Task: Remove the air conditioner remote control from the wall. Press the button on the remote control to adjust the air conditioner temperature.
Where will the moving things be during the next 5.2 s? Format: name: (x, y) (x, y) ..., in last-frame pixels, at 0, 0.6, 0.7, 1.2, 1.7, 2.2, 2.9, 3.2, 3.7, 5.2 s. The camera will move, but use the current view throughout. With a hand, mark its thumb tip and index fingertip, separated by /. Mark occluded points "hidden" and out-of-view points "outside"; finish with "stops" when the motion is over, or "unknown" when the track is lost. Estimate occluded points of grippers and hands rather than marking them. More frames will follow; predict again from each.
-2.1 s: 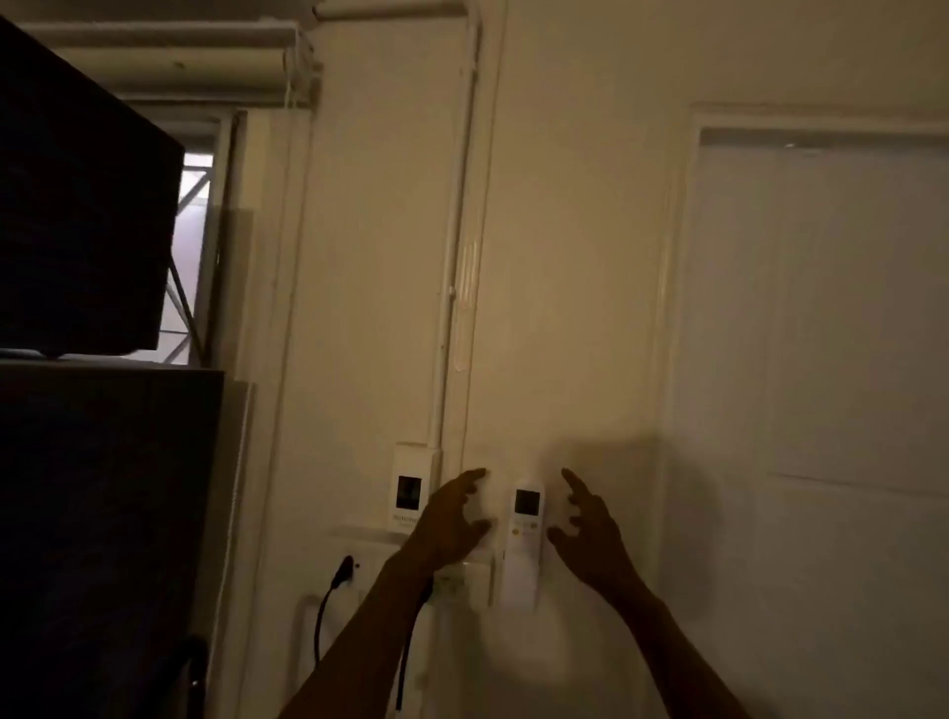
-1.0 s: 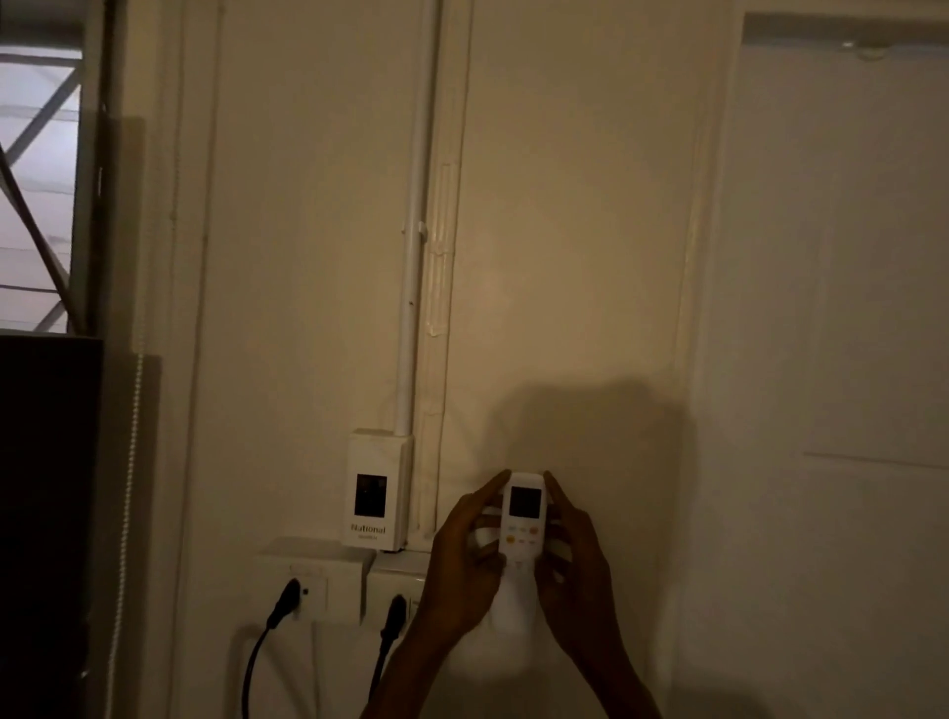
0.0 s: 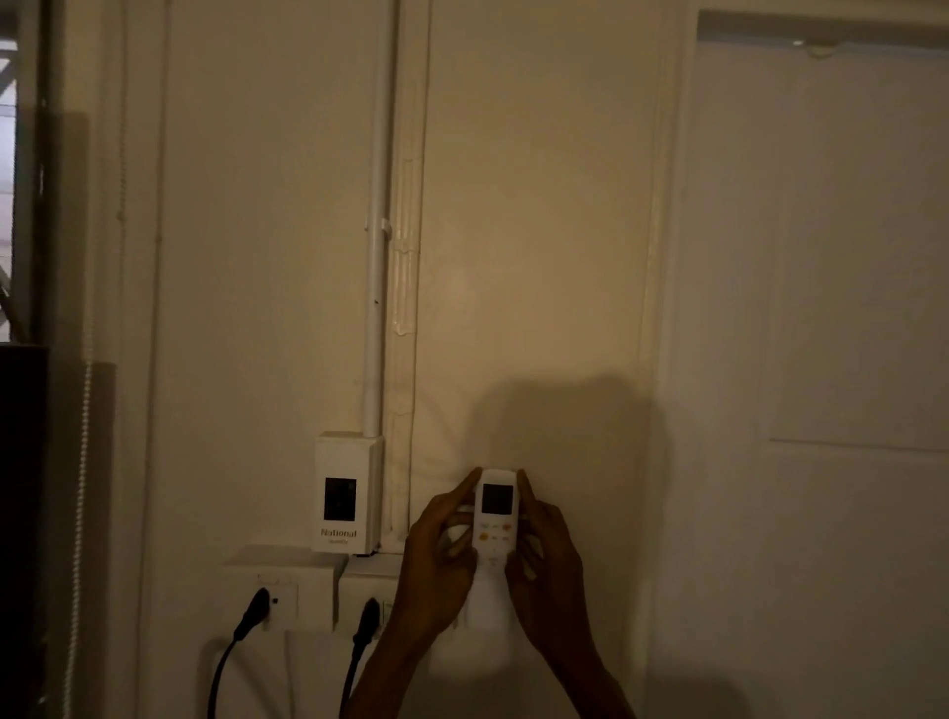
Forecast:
white air conditioner remote control: (494, 549) (493, 547) (493, 547) (493, 547) (504, 475) (476, 445) outside hidden hidden hidden
left hand: (482, 535)/(475, 481) (485, 537)/(479, 478) (485, 536)/(480, 479) (482, 528)/(481, 481) (483, 477)/(481, 401) (467, 442)/(454, 353) outside unknown
right hand: (504, 542)/(515, 493) (499, 542)/(519, 480) (499, 540)/(518, 481) (501, 536)/(522, 474) (517, 467)/(535, 405) (489, 439)/(507, 353) outside unknown

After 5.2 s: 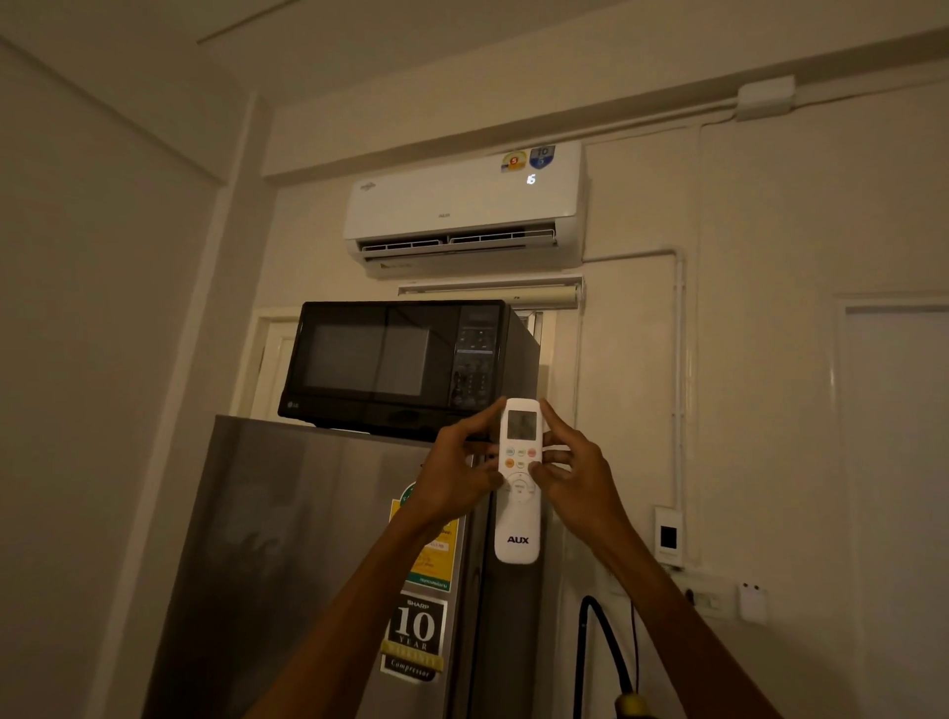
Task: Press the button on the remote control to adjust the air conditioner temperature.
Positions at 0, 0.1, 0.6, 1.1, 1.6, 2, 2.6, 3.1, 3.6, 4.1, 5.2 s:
white air conditioner remote control: (519, 479) (519, 480) (518, 486) (519, 489) (519, 491) (515, 489) (521, 492) (525, 495) (524, 496) (526, 496) (533, 496)
left hand: (510, 466)/(510, 401) (510, 467)/(510, 404) (508, 472)/(506, 405) (508, 479)/(506, 411) (504, 481)/(504, 411) (505, 474)/(506, 409) (513, 477)/(511, 413) (517, 481)/(516, 414) (516, 482)/(515, 408) (514, 481)/(514, 410) (522, 485)/(521, 408)
right hand: (530, 461)/(548, 402) (528, 462)/(546, 403) (526, 465)/(547, 408) (525, 476)/(548, 412) (526, 470)/(544, 414) (525, 468)/(543, 411) (530, 472)/(551, 415) (535, 474)/(555, 416) (527, 488)/(556, 418) stops

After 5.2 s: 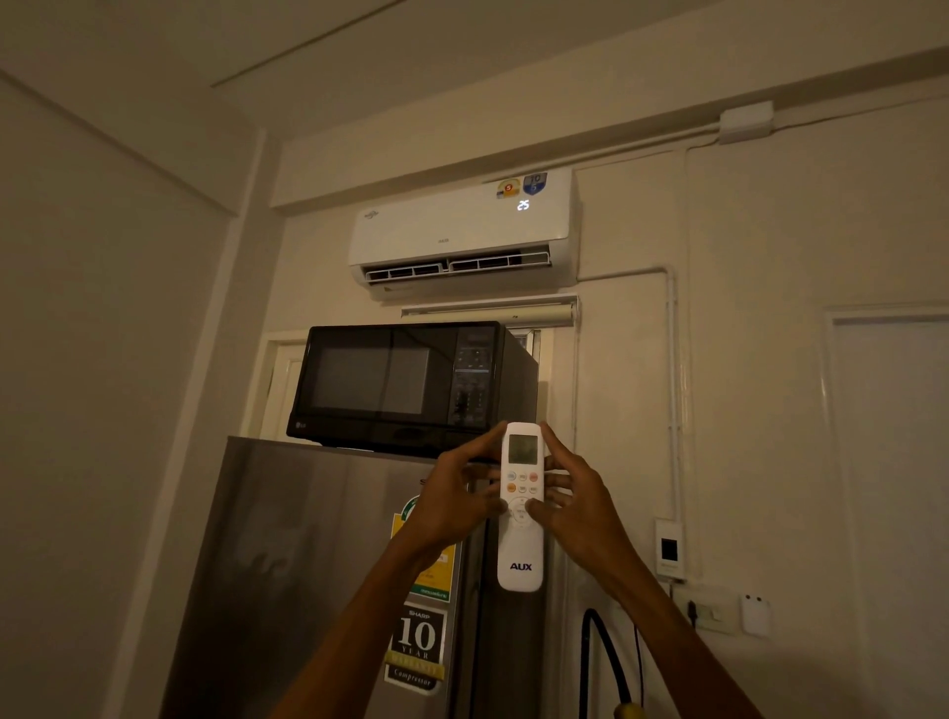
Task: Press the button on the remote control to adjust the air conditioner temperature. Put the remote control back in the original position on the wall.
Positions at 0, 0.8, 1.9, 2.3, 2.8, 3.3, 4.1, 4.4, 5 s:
white air conditioner remote control: (522, 506) (512, 506) (514, 511) (518, 510) (517, 505) (539, 498) (691, 501) (761, 515) (788, 546)
left hand: (511, 496)/(508, 423) (501, 498)/(496, 426) (502, 502)/(497, 431) (505, 501)/(500, 431) (505, 494)/(501, 424) (525, 491)/(524, 420) (679, 498)/(670, 437) (752, 514)/(735, 456) (780, 544)/(766, 494)
right hand: (521, 497)/(548, 431) (514, 500)/(540, 431) (515, 507)/(538, 436) (518, 506)/(542, 435) (519, 501)/(543, 429) (540, 496)/(561, 423) (686, 501)/(702, 439) (754, 517)/(767, 458) (780, 542)/(795, 497)

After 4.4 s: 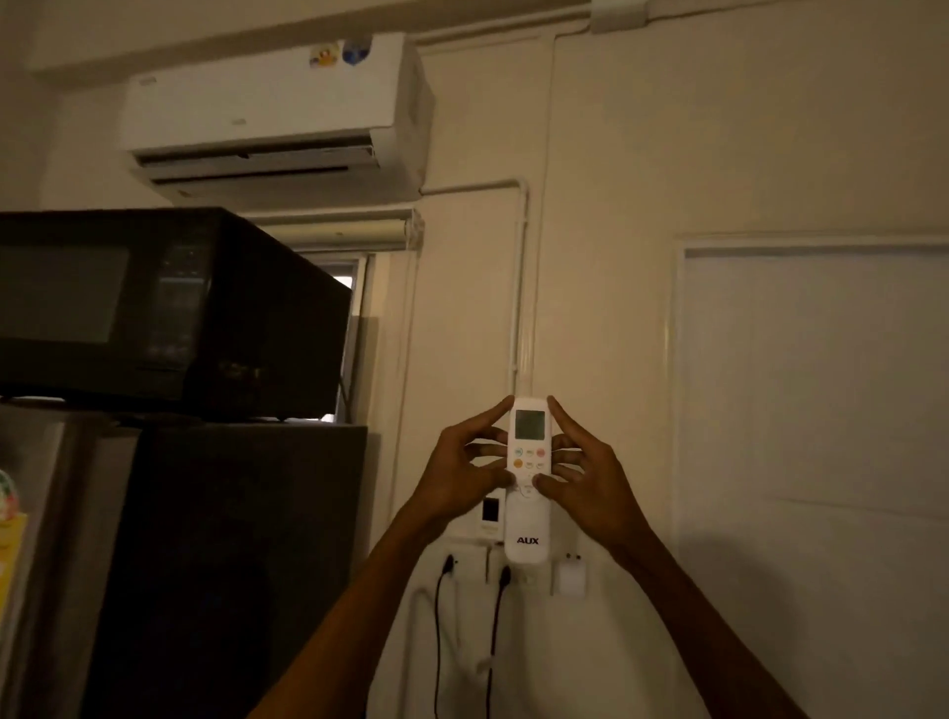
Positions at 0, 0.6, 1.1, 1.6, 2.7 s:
white air conditioner remote control: (529, 477) (589, 507) (580, 500) (576, 525) (577, 548)
left hand: (520, 476)/(512, 398) (582, 505)/(574, 446) (578, 496)/(569, 453) (575, 521)/(565, 481) (533, 538)/(520, 497)
right hand: (528, 479)/(553, 401) (585, 502)/(608, 448) (580, 496)/(597, 458) (577, 523)/(593, 485) (580, 530)/(606, 487)

